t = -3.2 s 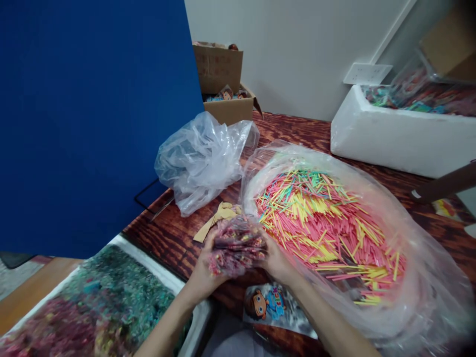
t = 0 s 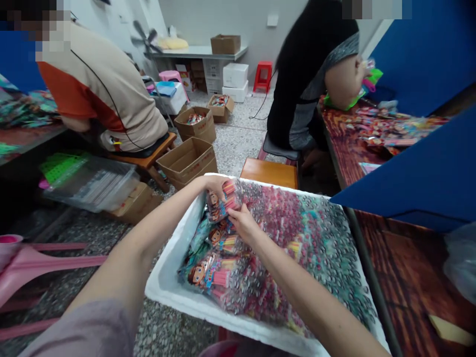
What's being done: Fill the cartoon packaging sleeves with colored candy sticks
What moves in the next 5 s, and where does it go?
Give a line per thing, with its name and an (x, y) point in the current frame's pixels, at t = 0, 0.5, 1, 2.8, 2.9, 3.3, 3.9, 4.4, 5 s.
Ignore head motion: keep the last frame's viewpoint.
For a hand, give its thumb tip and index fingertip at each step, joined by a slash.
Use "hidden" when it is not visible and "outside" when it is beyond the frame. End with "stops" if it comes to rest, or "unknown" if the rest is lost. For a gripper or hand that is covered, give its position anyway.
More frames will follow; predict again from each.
right hand: (228, 210)/(235, 203) (228, 213)/(232, 204) (236, 222)/(240, 212) unknown

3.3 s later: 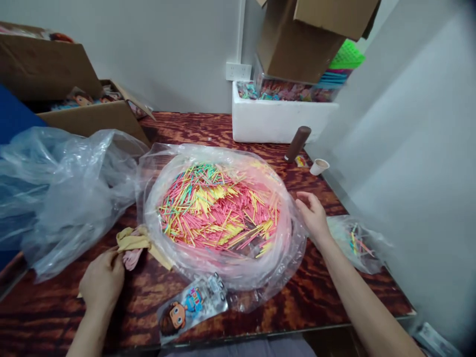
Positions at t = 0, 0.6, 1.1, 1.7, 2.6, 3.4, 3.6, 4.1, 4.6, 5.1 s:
stack of empty cartoon sleeves: (193, 306) (203, 304) (217, 313) (217, 313) (217, 313) (217, 313) (217, 313) (217, 313) (215, 314) (229, 276)
small bunch of pink candy sticks: hidden hidden hidden hidden hidden hidden hidden hidden (245, 213) (241, 222)
left hand: (123, 251)/(125, 252) (192, 305)/(196, 293) (202, 294)/(206, 298) (202, 299)/(201, 307) (200, 307)/(203, 313) (199, 310)/(200, 317) (199, 310)/(201, 317) (198, 311)/(200, 316) (200, 308)/(200, 315) (215, 273)/(213, 273)
right hand: (298, 200)/(298, 194) (290, 248)/(299, 238) (254, 272)/(250, 248) (231, 288)/(236, 287) (218, 269)/(219, 262) (219, 272)/(221, 261) (225, 266)/(224, 260) (229, 259)/(225, 261) (245, 223)/(243, 225) (246, 227)/(246, 231)

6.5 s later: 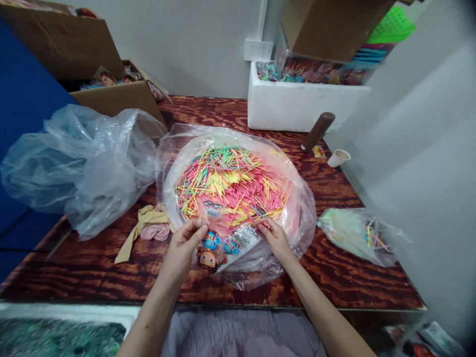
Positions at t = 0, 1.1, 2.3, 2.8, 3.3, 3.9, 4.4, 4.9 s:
stack of empty cartoon sleeves: (237, 244) (234, 245) (233, 247) (228, 250) (228, 250) (228, 250) (234, 245) (236, 244)
clear cartoon sleeve: (210, 238) (207, 232) (208, 252) (216, 257) (219, 259) (193, 258) (159, 228) (155, 236)
small bunch of pink candy sticks: (257, 221) (257, 224) (259, 226) (259, 215) (234, 227) (196, 254) (161, 221) (158, 222)
left hand: (207, 228)/(205, 230) (205, 222)/(206, 231) (206, 241)/(210, 236) (215, 244)/(221, 242) (215, 246)/(221, 244) (181, 252)/(183, 245) (152, 218)/(147, 213) (228, 243)/(225, 222)
right hand: (259, 225)/(255, 226) (259, 227)/(253, 227) (257, 228)/(252, 228) (265, 207)/(258, 207) (224, 229)/(220, 228) (214, 253)/(205, 246) (256, 231)/(253, 228) (249, 237)/(249, 241)

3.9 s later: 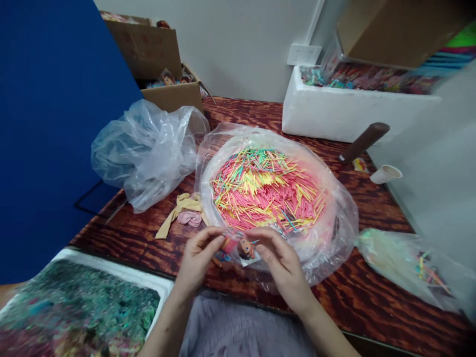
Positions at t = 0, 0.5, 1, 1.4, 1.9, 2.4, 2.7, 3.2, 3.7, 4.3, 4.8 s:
clear cartoon sleeve: (229, 247) (195, 214) (191, 221) stops
clear cartoon sleeve: hidden hidden hidden (255, 248) (240, 258) (222, 250) (218, 251) (213, 254) (227, 206) (250, 226) (226, 229)
small bunch of pink candy sticks: (233, 244) (197, 208) stops
small bunch of pink candy sticks: hidden hidden hidden hidden hidden hidden hidden (242, 192) (247, 213) (260, 227) (261, 244)
left hand: (222, 238)/(222, 233) (193, 203)/(188, 198) (260, 241)/(259, 219) (251, 242)/(250, 250) (240, 247)/(242, 259) (221, 238)/(224, 243) (217, 240)/(220, 243) (212, 243)/(215, 246) (231, 200)/(232, 201) (250, 212)/(252, 216) (227, 220)/(224, 221)
right hand: (258, 245)/(249, 238) (288, 234)/(284, 231) (283, 239)/(282, 243) (272, 235)/(275, 246) (253, 240)/(259, 255) (231, 195)/(238, 192) (238, 195)/(236, 193) (241, 193)/(241, 199) (248, 212)/(251, 216) (242, 226)/(244, 228) (256, 245)/(254, 249)

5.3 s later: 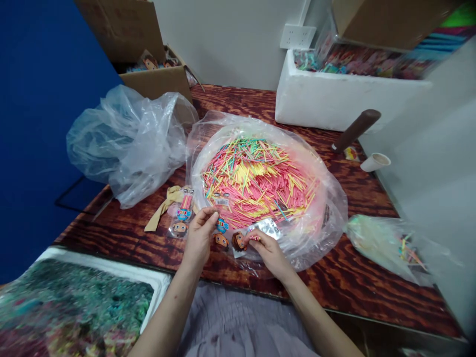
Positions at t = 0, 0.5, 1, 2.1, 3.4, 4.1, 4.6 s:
clear cartoon sleeve: (219, 227) (221, 233) (223, 240) (224, 240) (225, 244) (181, 206) (181, 213)
small bunch of pink candy sticks: (253, 237) (254, 239) (252, 240) (228, 231) (229, 234) (185, 201) (185, 200)
right hand: (249, 239)/(244, 243) (249, 240)/(244, 244) (251, 240)/(245, 245) (250, 200)/(245, 202) (244, 213)/(245, 221) (278, 212)/(278, 212) (272, 230)/(271, 217)

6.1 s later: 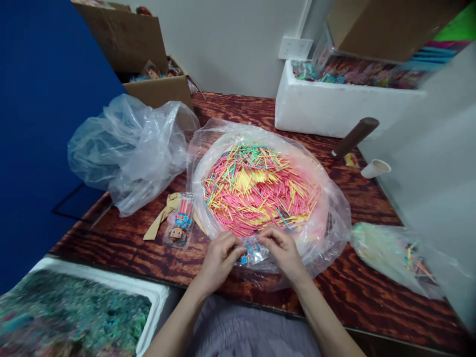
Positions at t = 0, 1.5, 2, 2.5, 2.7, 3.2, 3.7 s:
clear cartoon sleeve: (246, 254) (210, 234) (250, 234) (214, 229) (215, 231) (215, 239) (218, 240)
small bunch of pink candy sticks: hidden (245, 191) (258, 237) (261, 237) (264, 236) (264, 240) (257, 235)
left hand: (246, 246)/(242, 255) (210, 229)/(212, 232) (244, 226)/(247, 226) (215, 224)/(211, 221) (214, 226)/(214, 225) (213, 234)/(215, 231) (215, 237)/(217, 235)
right hand: (259, 238)/(261, 244) (245, 198)/(246, 203) (245, 241)/(246, 243) (258, 239)/(256, 242) (260, 237)/(257, 240) (258, 241)/(253, 244) (261, 241)/(260, 241)

